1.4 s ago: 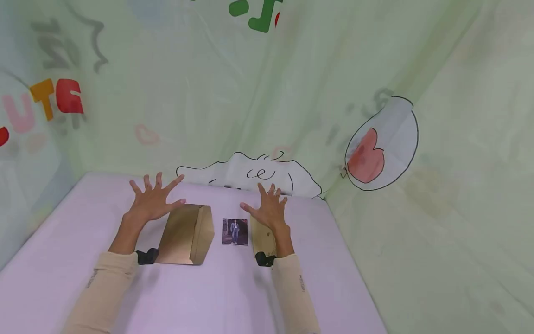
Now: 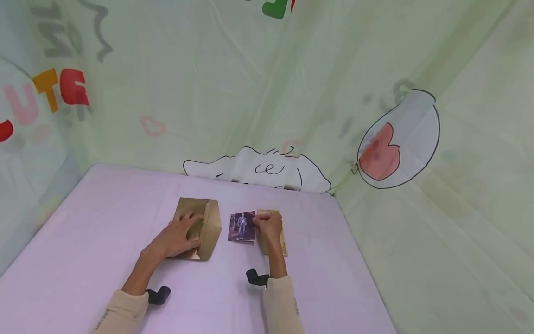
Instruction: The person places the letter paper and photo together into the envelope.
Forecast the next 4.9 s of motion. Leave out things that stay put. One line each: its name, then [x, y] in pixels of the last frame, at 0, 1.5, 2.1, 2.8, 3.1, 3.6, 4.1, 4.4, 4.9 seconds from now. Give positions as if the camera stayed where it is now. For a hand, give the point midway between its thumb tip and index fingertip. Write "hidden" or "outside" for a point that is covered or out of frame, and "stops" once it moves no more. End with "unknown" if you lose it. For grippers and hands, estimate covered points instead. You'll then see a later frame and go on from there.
small purple photo: [242, 226] [204, 229] hidden hidden hidden hidden hidden hidden hidden
folded tan letter paper with ornate border: [272, 233] [272, 233] [272, 233] [272, 233] [272, 233] [272, 233] [269, 235] [268, 232] [242, 225]
right hand: [267, 218] [221, 217] [217, 216] [256, 208] [282, 211] [293, 231] [295, 231] [294, 227] [267, 219]

